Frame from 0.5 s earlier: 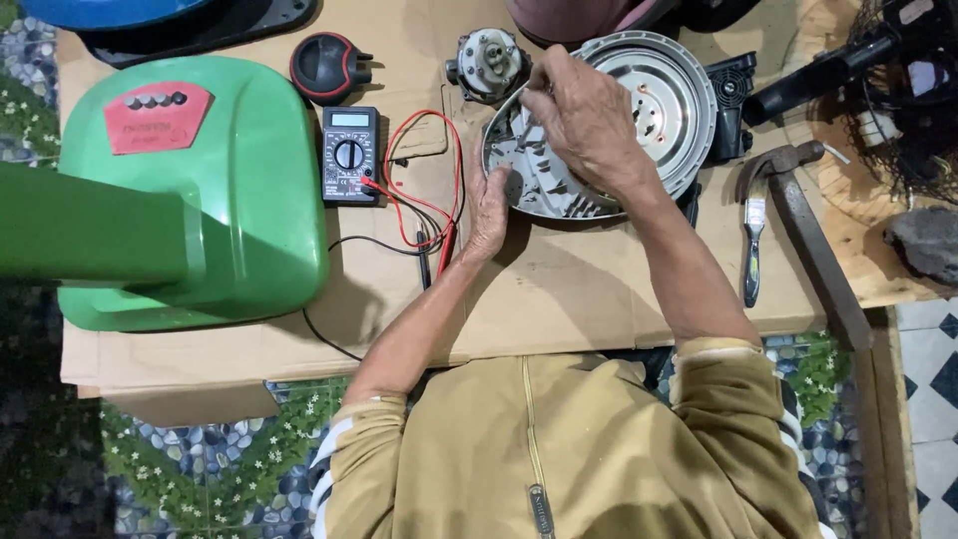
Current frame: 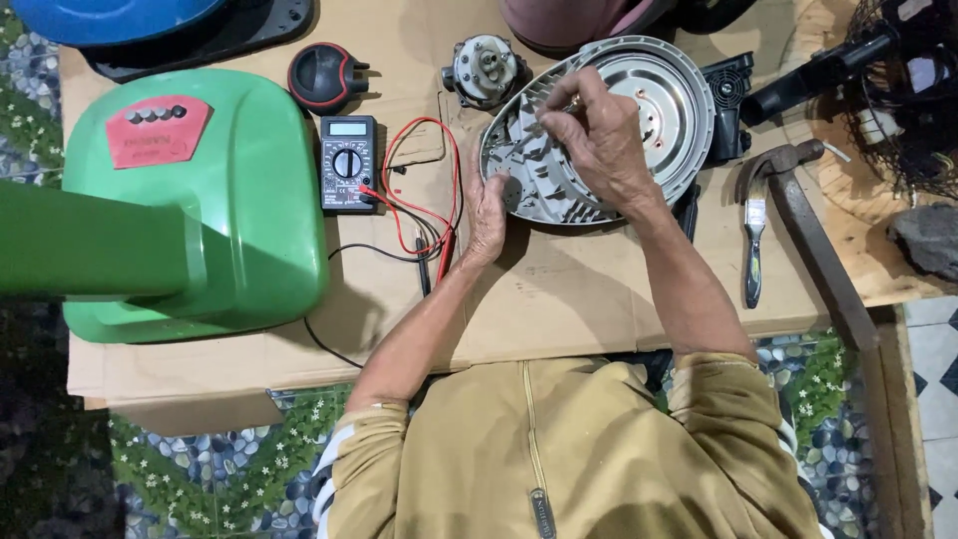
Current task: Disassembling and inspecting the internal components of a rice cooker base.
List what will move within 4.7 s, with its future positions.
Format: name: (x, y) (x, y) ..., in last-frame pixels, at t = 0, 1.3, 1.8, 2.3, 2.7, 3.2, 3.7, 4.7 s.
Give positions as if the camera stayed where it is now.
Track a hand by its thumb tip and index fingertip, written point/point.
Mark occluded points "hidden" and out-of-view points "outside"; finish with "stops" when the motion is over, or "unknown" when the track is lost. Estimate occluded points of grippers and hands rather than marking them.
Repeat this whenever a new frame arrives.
right hand: (540, 108)/(551, 103) (542, 128)/(546, 105) (545, 145)/(523, 123) (544, 132)/(520, 110) (539, 127)/(523, 99) (516, 137)/(521, 121) (521, 128)/(542, 115) (538, 131)/(520, 119)

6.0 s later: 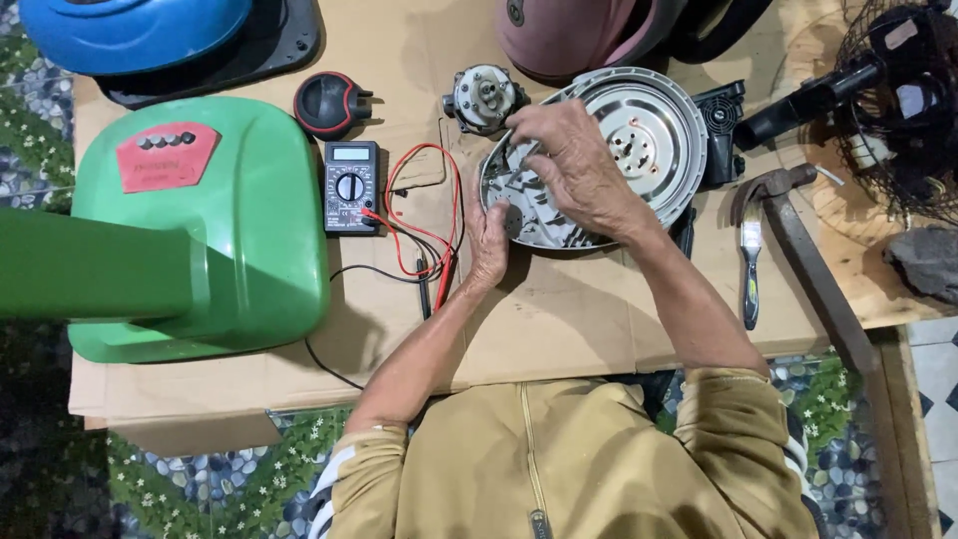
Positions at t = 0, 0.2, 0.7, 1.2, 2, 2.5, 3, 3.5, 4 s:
right hand: (522, 158)/(511, 144) (534, 173)/(539, 168) (522, 159)/(535, 145) (516, 182)/(514, 152) (523, 166)/(510, 155) (511, 168)/(521, 160) (522, 173)/(520, 156) (524, 172)/(529, 166) (540, 131)/(557, 132)

